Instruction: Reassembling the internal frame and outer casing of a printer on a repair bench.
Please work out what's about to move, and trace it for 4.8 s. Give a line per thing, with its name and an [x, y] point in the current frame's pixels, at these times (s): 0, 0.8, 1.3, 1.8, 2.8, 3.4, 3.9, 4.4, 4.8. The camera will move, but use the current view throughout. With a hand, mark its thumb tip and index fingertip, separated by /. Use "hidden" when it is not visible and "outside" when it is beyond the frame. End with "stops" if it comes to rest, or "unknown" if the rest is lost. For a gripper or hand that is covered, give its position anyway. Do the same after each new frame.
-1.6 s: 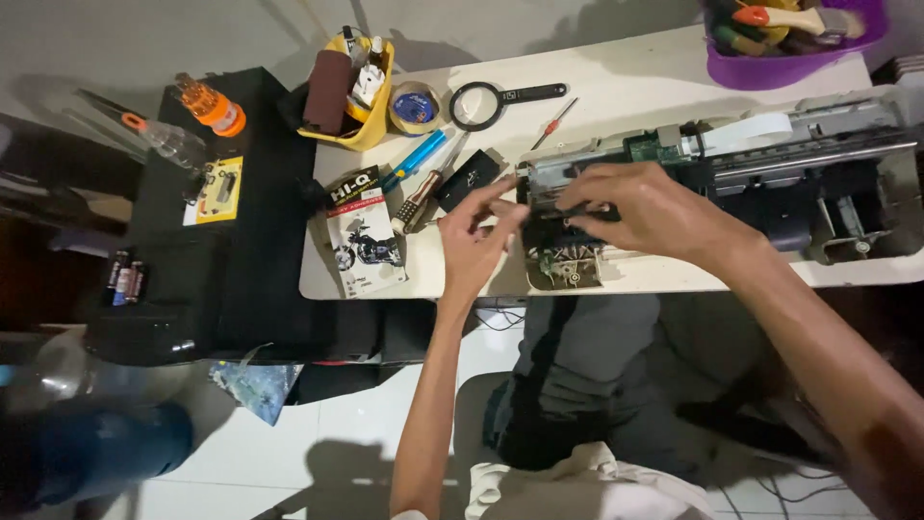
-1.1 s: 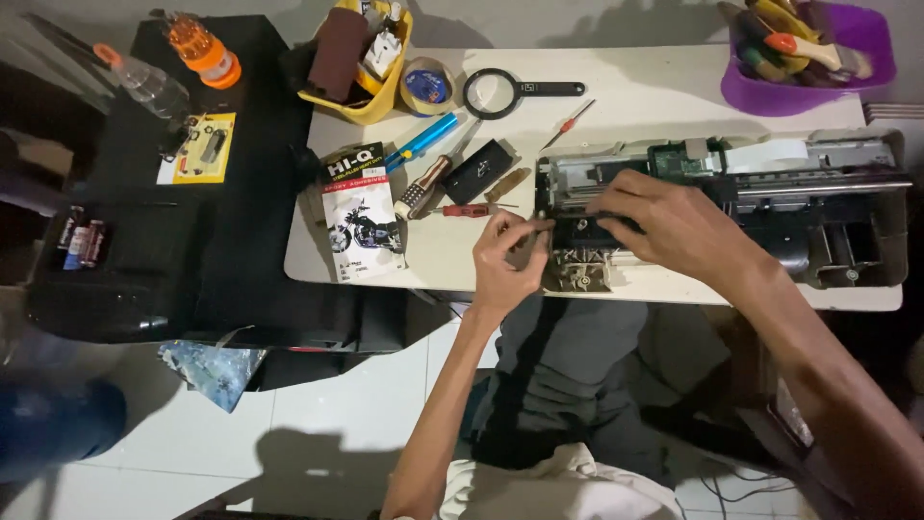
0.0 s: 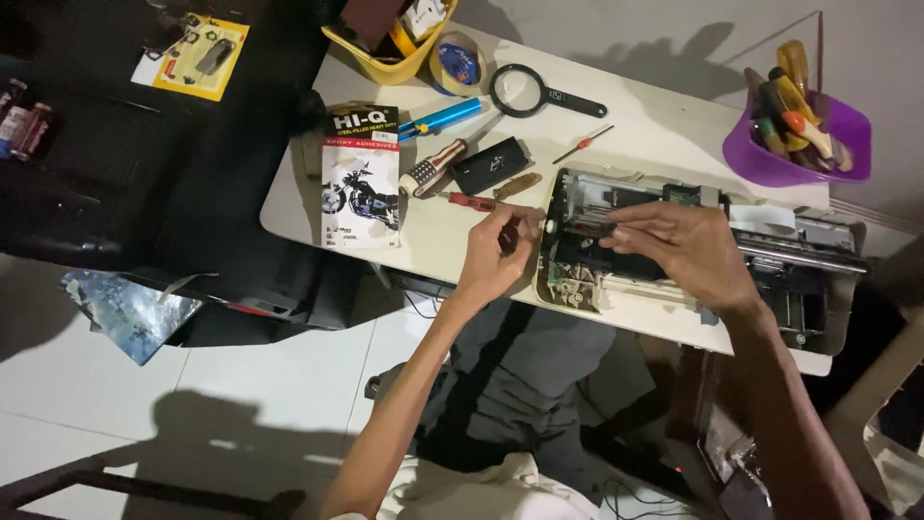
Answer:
thin dark printer shaft: [586, 230] [595, 234] [604, 233] [614, 233] [616, 234] [597, 233] [583, 230] stops
left hand: [525, 232]/[536, 224] [586, 251]/[575, 246] [581, 245]/[581, 247] [559, 249]/[571, 246] [573, 245]/[582, 244] [532, 220]/[543, 218] [507, 217]/[522, 202] stops
right hand: [616, 240]/[607, 219] [610, 244]/[606, 224] [629, 234]/[633, 213] [675, 227]/[680, 212] [648, 244]/[647, 225] [623, 248]/[610, 234] [602, 255]/[591, 243] [597, 255]/[589, 246] [591, 255]/[585, 245]

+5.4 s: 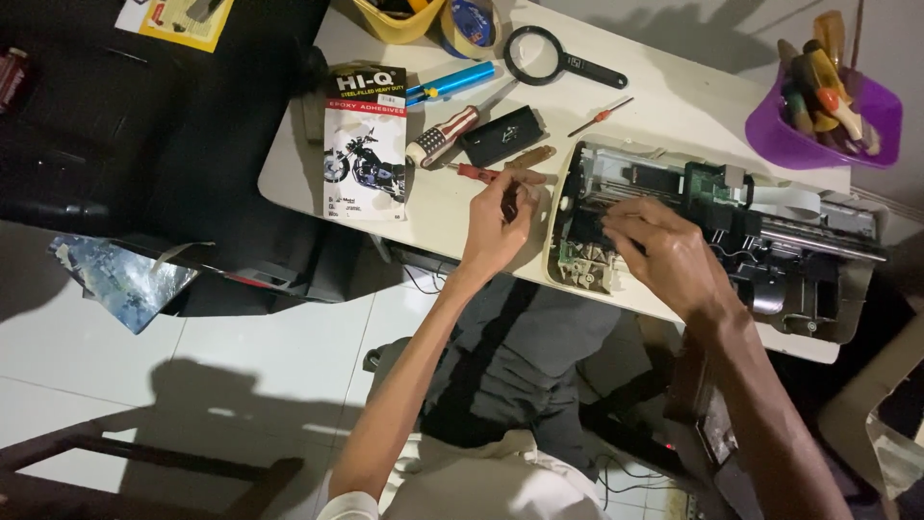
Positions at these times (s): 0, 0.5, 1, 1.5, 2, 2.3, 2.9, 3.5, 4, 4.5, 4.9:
left hand: [525, 199]/[542, 184] [532, 207]/[549, 188] [540, 209]/[550, 189] [540, 215]/[553, 194] [540, 216]/[556, 194] [539, 215]/[555, 192] [540, 212]/[555, 189] [542, 212]/[555, 191] [541, 214]/[552, 194] [539, 204]/[549, 181] [549, 201]/[550, 186]
right hand: [609, 239]/[604, 230] [608, 239]/[602, 230] [604, 237]/[605, 231] [604, 235]/[605, 229] [603, 238]/[605, 230] [606, 242]/[603, 235] [607, 246]/[602, 240] [600, 244]/[603, 238] [604, 235]/[606, 233] [639, 241]/[625, 230] [639, 253]/[619, 235]

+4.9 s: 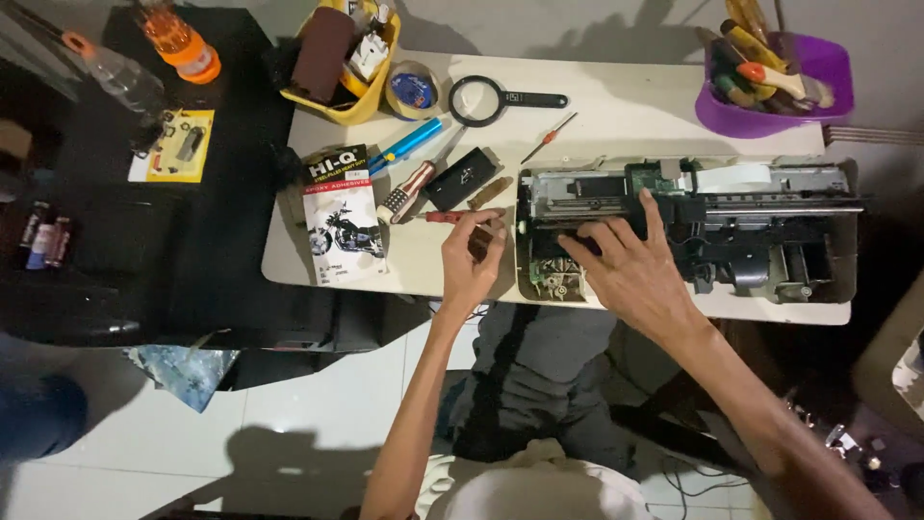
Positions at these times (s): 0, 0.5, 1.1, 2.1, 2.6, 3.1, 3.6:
left hand: [502, 231]/[501, 217] [503, 231]/[505, 217] [502, 231]/[503, 218] [517, 237]/[511, 220] [517, 238]/[510, 221] [517, 236]/[510, 220] [567, 275]/[566, 236]
right hand: [593, 260]/[569, 248] [581, 262]/[569, 247] [568, 244]/[565, 246] [569, 238]/[567, 240] [587, 237]/[572, 238] [596, 318]/[584, 314] [556, 390]/[546, 378]

